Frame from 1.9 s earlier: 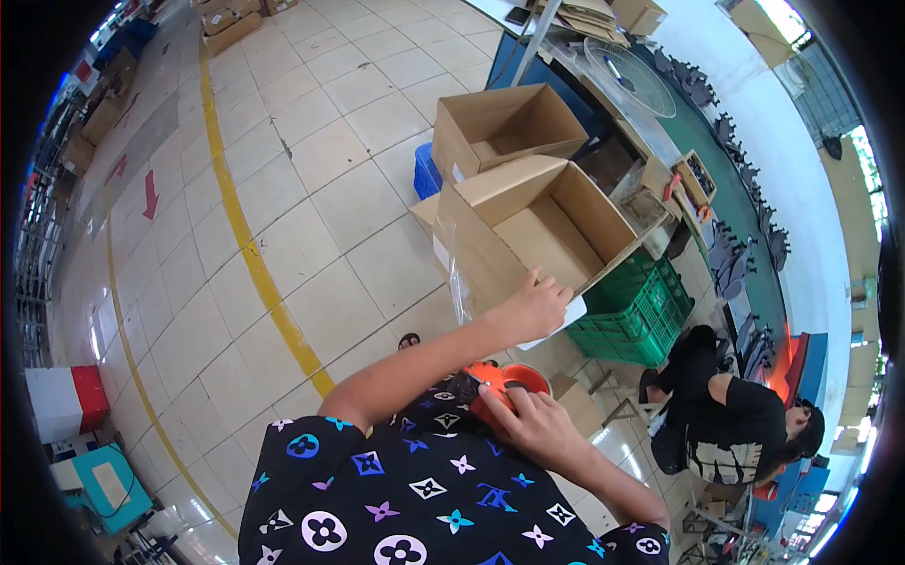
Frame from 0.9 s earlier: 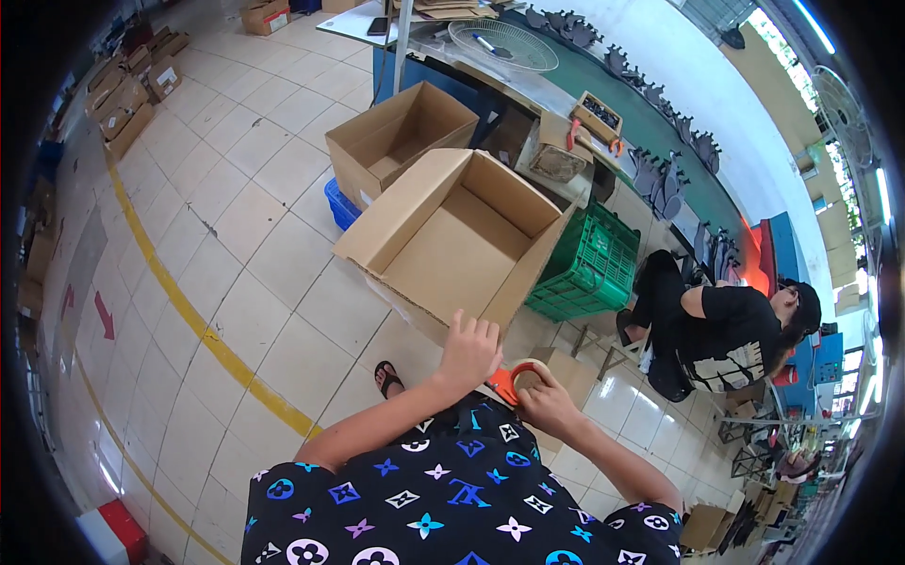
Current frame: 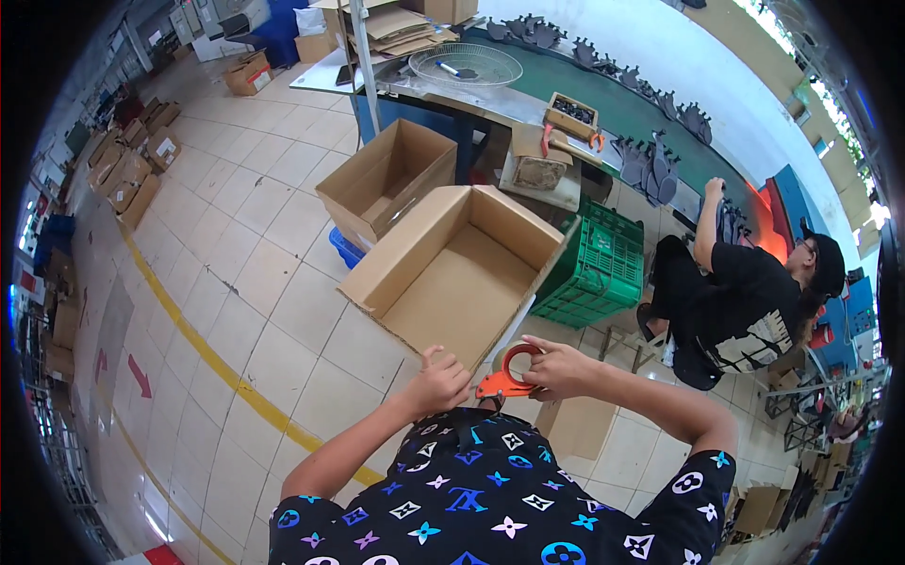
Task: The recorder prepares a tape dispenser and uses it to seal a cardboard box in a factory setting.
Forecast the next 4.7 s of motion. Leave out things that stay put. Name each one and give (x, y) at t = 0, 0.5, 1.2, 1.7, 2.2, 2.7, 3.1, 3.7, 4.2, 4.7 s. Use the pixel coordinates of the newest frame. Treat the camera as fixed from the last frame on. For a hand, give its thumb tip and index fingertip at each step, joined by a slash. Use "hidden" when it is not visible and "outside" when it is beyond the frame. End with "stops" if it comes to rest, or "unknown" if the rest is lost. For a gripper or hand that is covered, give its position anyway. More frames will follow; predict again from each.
large cardboard box with open flaps: (455, 274) (450, 285) (461, 291) (460, 291) (449, 295) (450, 306) (455, 301) (462, 305) (471, 325) (481, 311)
orange tape dispenser: (509, 377) (510, 380) (500, 403) (502, 407) (511, 421) (480, 438) (485, 395) (502, 446) (488, 468) (477, 471)
roll of clear packing tape: (520, 363) (525, 361) hidden hidden hidden hidden hidden (510, 463) (494, 482) (480, 489)
left hand: (468, 385)/(460, 383) (441, 399)/(434, 396) (436, 406)/(429, 402) (441, 411)/(451, 388) (456, 418)/(455, 416) (466, 413)/(472, 405) (461, 392)/(472, 385) (471, 378)/(491, 367) (520, 427)/(546, 428) (510, 422)/(520, 423)
right hand: (537, 394)/(537, 382) (543, 398)/(541, 383) (514, 406)/(505, 400) (513, 414)/(514, 413) (526, 440)/(545, 427) (468, 428)/(486, 427) (465, 415)/(476, 415) (473, 460)/(484, 465) (461, 473)/(473, 482) (454, 475)/(465, 486)

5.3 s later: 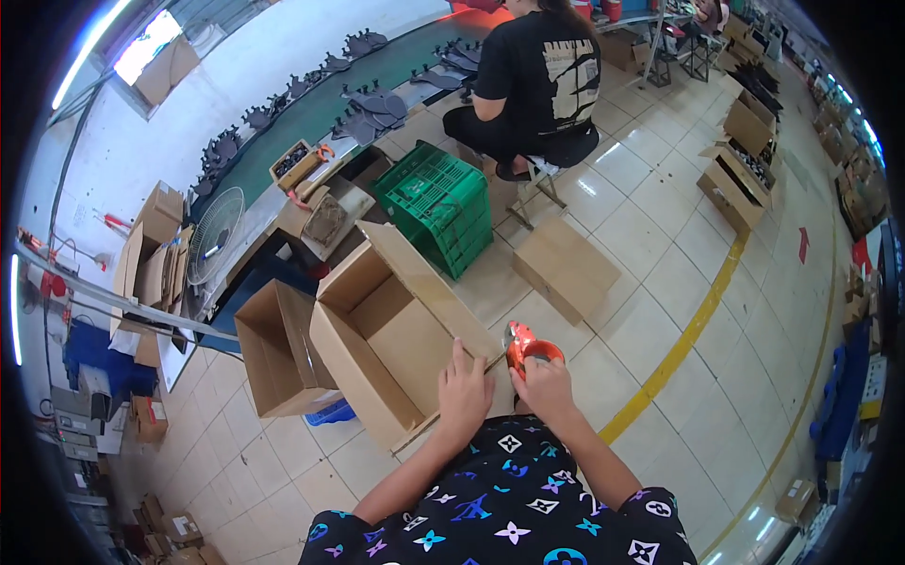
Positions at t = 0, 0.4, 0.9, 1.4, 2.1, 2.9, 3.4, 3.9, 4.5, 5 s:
large cardboard box with open flaps: (400, 336) (406, 331) (417, 325) (408, 337) (426, 324) (410, 329) stops
orange tape dispenser: (526, 347) (559, 354) (535, 354) (527, 389) (607, 418) (630, 447) (589, 447) (599, 420) (615, 368) (375, 440)
roll of clear packing tape: (544, 356) (577, 360) hidden hidden hidden hidden hidden hidden (613, 393) (394, 469)
crumpled strip of clear tape: hidden hidden hidden hidden hidden (467, 462) (254, 365) hidden hidden hidden
left hand: (500, 381)/(481, 355) (501, 362)/(487, 353) (506, 367)/(497, 372) (503, 386)/(491, 385) (556, 401)/(566, 347) (578, 507)/(564, 502) (153, 471)/(146, 441) (316, 463)/(310, 461) (349, 458)/(341, 453) (329, 479)/(326, 452)
right hand: (514, 372)/(529, 372) (545, 381)/(563, 376) (517, 364)/(521, 367) (506, 405)/(505, 390) (610, 435)/(625, 432) (604, 455)/(607, 456) (591, 447)/(594, 458) (595, 424)/(595, 427) (640, 368)/(623, 360) (387, 434)/(384, 426)

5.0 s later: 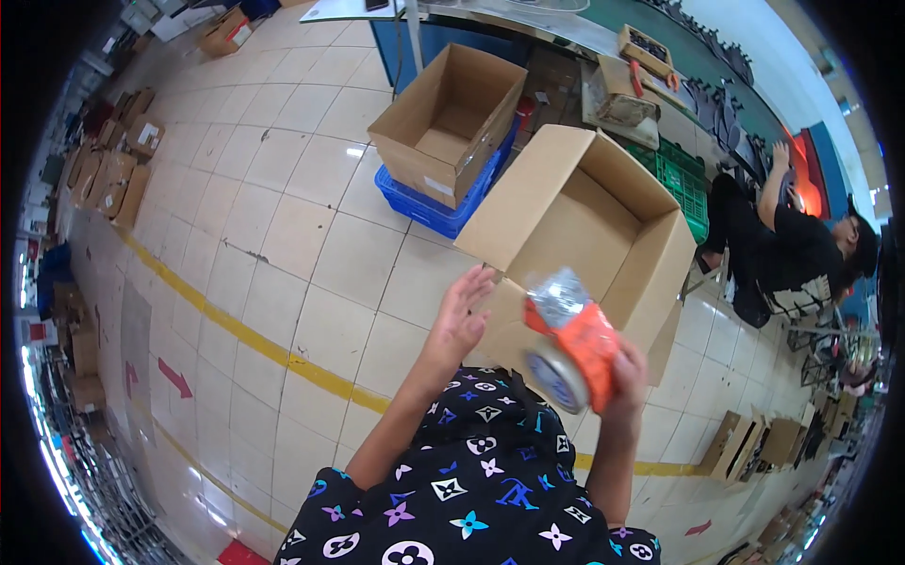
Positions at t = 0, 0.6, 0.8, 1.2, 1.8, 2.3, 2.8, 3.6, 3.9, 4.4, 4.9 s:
orange tape dispenser: (575, 336) (480, 335) (494, 332) (515, 363) (532, 342) (622, 314) (636, 335) (598, 328) (598, 330) (596, 313) (611, 322)
roll of clear packing tape: (557, 377) (470, 377) (483, 374) (474, 400) (507, 390) (484, 398) (478, 387) (529, 399) (515, 407) (525, 397) (529, 399)
left hand: (483, 312)/(482, 270) (479, 369)/(459, 323) (497, 374)/(464, 319) (490, 394)/(483, 347) (511, 381)/(506, 342) (473, 401)/(477, 350) (466, 342)/(481, 332) (535, 370)/(543, 353) (518, 374)/(529, 357) (525, 391)/(521, 352) (517, 409)/(520, 356)
right hand: (618, 360)/(591, 335) (494, 374)/(492, 315) (509, 365)/(509, 313) (577, 349)/(574, 311) (552, 359)/(545, 331) (652, 321)/(633, 296) (676, 344)/(637, 306) (627, 333)/(615, 302) (625, 351)/(614, 320) (615, 333)/(617, 302) (631, 342)/(636, 311)

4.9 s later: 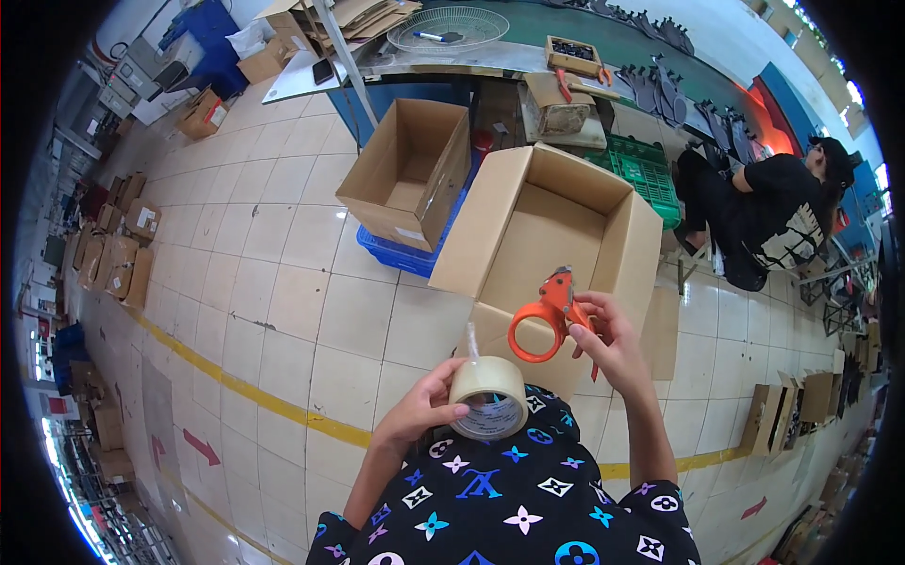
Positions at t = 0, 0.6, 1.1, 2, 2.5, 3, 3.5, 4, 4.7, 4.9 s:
orange tape dispenser: (552, 314) (544, 319) (517, 349) (507, 357) (514, 345) (511, 343) (599, 340) (641, 362) (553, 335) (544, 333)
roll of clear packing tape: (488, 400) (493, 397) (491, 393) (492, 397) (501, 388) (503, 390) (494, 414) (499, 358) (498, 341) (492, 341)
left hand: (471, 408)/(477, 364) (469, 411)/(480, 369) (482, 391)/(459, 337) (470, 404)/(485, 377) (481, 387)/(484, 363) (484, 407)/(476, 363) (466, 447)/(479, 396) (489, 395)/(468, 342) (498, 371)/(487, 332) (494, 365)/(486, 334)
right hand: (573, 327)/(578, 298) (561, 335)/(564, 309) (541, 365)/(533, 344) (533, 377)/(522, 352) (538, 359)/(535, 345) (536, 358)/(541, 348) (637, 342)/(603, 302) (671, 344)/(617, 332) (599, 351)/(593, 332) (587, 346)/(583, 328)

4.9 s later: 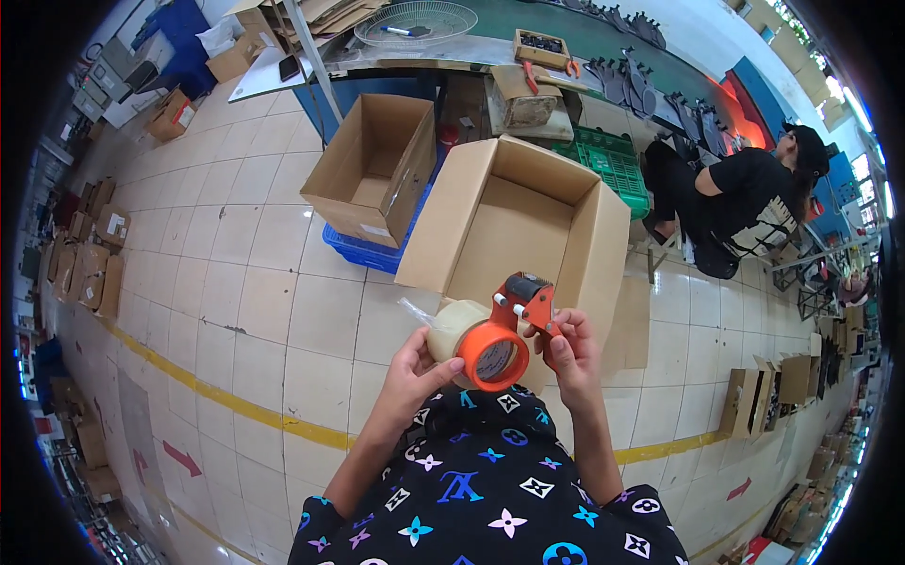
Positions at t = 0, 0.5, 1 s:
orange tape dispenser: (511, 326) (523, 302) (517, 298)
roll of clear packing tape: (458, 336) (455, 350) (460, 355)
left hand: (461, 360)/(452, 330) (451, 366)/(445, 334) (452, 404)/(445, 359)
right hand: (555, 337)/(551, 319) (559, 316)/(556, 304) (556, 306)/(551, 296)

